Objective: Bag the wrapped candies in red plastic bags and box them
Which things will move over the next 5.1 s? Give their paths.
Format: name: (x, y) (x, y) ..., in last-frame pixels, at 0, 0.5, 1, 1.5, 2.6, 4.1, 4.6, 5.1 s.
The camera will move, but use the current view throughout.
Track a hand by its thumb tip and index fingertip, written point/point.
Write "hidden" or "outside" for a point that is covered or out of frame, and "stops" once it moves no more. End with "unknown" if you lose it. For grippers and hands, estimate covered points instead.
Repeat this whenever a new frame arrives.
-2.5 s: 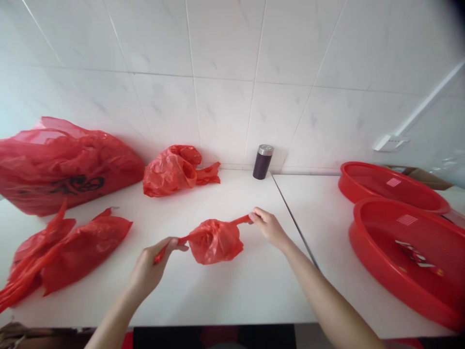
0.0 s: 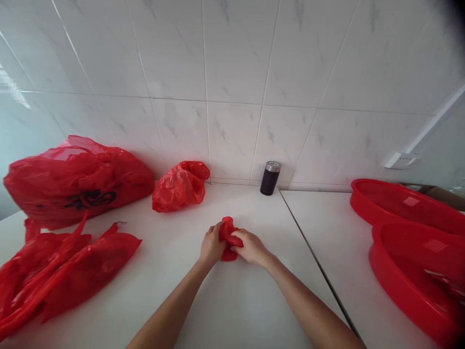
small red plastic bag: (229, 238) (256, 219) (228, 248) (245, 242) (268, 305) (269, 309) (263, 302) (262, 302)
red plastic colander basket: (423, 276) (423, 276) (423, 276) (423, 276) (349, 260) (330, 246) stops
handful of red and white wrapped candies: (455, 289) (455, 289) (455, 289) (455, 289) (455, 289) (318, 243) (253, 298) (253, 298)
small red and gold wrapped candies: outside outside outside outside outside outside outside (374, 284)
left hand: (225, 239)/(225, 223) (213, 229)/(211, 222) (215, 241)/(220, 243) (228, 247)/(228, 237) (228, 283)/(234, 269) (233, 286)/(234, 259) (232, 282)/(227, 251) (221, 290)/(214, 253)
right hand: (235, 244)/(231, 235) (271, 217)/(271, 211) (249, 252)/(245, 240) (267, 256)/(254, 233) (327, 237)/(330, 218) (301, 243)/(306, 244) (307, 261)/(300, 241) (295, 271)/(292, 272)

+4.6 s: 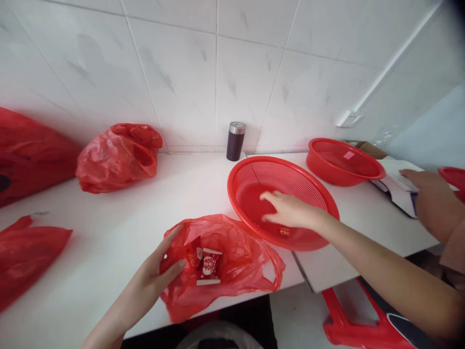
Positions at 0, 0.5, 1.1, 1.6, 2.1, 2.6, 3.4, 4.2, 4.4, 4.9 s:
small red plastic bag: (218, 264) (217, 264) (214, 264) (211, 265) (212, 257) (201, 229) (166, 261) (178, 233) (186, 233) (184, 240)
small red and gold wrapped candies: (284, 232) (269, 226) (259, 223) (225, 234) (216, 241) hidden hidden hidden hidden hidden
left hand: (185, 255)/(182, 225) (173, 265)/(166, 230) (163, 270)/(161, 251) (158, 266)/(162, 268) (154, 266)/(163, 250) (50, 231)/(57, 227) (174, 231)/(183, 193) (156, 219)/(168, 221) (159, 216)/(173, 207) (129, 250)/(143, 254)
right hand: (261, 219)/(258, 202) (252, 228)/(251, 229) (264, 232)/(262, 231) (236, 235)/(229, 220) (258, 219)/(253, 204) (282, 187)/(267, 165) (107, 197)/(90, 177) (170, 197)/(159, 192) (170, 212)/(160, 216) (224, 211)/(216, 213)

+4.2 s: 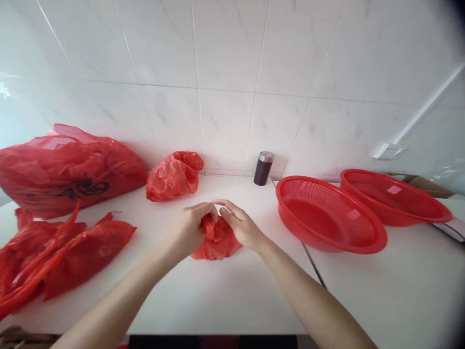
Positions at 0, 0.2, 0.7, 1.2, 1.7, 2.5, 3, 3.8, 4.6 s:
small red plastic bag: (217, 240) (222, 242) (216, 250) (223, 253) (221, 244) (213, 247) outside outside outside
red bag stuffed with spare bags: (174, 176) (174, 176) (174, 176) (174, 176) (174, 176) (174, 176) (174, 176) (175, 176) (205, 209)
left hand: (206, 224)/(215, 227) (208, 222)/(218, 217) (180, 247)/(186, 255) (207, 227)/(210, 234) (202, 230)/(205, 233) (205, 230)/(207, 228) outside (160, 182)/(160, 183) (188, 203)/(188, 202)
right hand: (220, 208)/(210, 203) (217, 220)/(209, 222) (254, 229)/(246, 230) (239, 224)/(233, 224) (240, 222)/(238, 222) (245, 218)/(244, 214) (238, 222)/(240, 219) (238, 219)/(238, 221) unknown

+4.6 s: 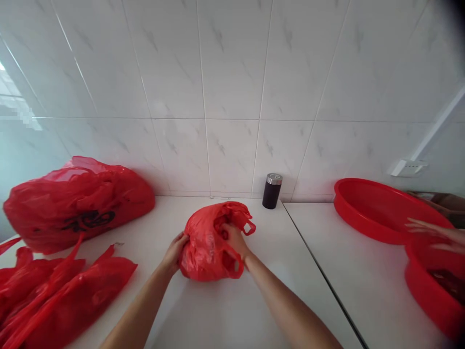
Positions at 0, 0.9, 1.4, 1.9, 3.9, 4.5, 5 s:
small red plastic bag: hidden (258, 241) (248, 267) (229, 321) outside hidden hidden
red bag stuffed with spare bags: (212, 242) (186, 214) stops
red plastic colander basket: (440, 286) (440, 286) (440, 286) (440, 286) (401, 303) (413, 304) (413, 304)
handful of red wrapped candies: (449, 283) (449, 283) (449, 283) (449, 283) (449, 283) (379, 285) (352, 286)
left hand: (194, 235)/(194, 234) (198, 237)/(194, 225) (223, 260)/(227, 268) (209, 272)/(209, 282) outside/(195, 343) unknown

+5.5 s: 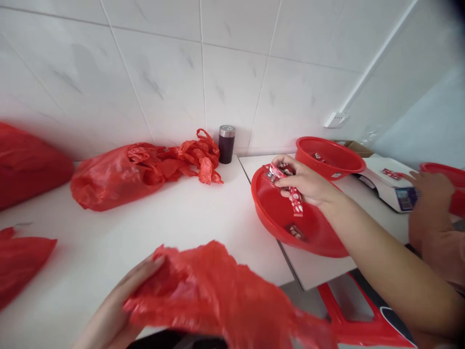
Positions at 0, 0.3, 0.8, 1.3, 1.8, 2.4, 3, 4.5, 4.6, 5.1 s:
small red plastic bag: hidden (199, 269) (196, 252) (192, 254) (182, 274) (125, 286) (149, 260) hidden hidden hidden
handful of red wrapped candies: (285, 182) (207, 247) (214, 241) (214, 241) (214, 241) hidden hidden hidden hidden hidden
dark red wrapped candy: (296, 232) (291, 227) (285, 219) (279, 213) hidden hidden hidden hidden hidden hidden
right hand: (275, 187)/(273, 172) (215, 263)/(199, 248) (231, 222)/(217, 216) (275, 209)/(283, 209) (247, 214)/(236, 211) (239, 152)/(243, 147) (237, 140)/(243, 132) (58, 292)/(57, 281) (88, 247)/(82, 227) (138, 221)/(132, 228)

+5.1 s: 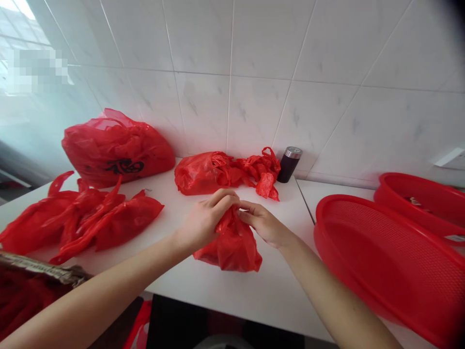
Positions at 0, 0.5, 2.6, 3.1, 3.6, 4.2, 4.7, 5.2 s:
small red plastic bag: (231, 244) (222, 244) (161, 222) stops
small red plastic bag: (267, 187) (267, 187) (267, 187) (267, 187) (267, 187) (267, 187) (262, 189) (256, 220)
red plastic colander basket: (425, 204) (425, 204) (462, 210) outside (377, 292) (372, 263) stops
red plastic colander basket: (392, 262) (392, 262) (392, 262) (432, 241) outside stops
left hand: (223, 212)/(239, 205) (188, 230)/(194, 237) unknown
right hand: (236, 208)/(229, 212) (265, 222)/(262, 226) (442, 215)/(450, 220) outside outside (363, 256)/(349, 234) (260, 183)/(263, 186) (288, 202)/(280, 207)

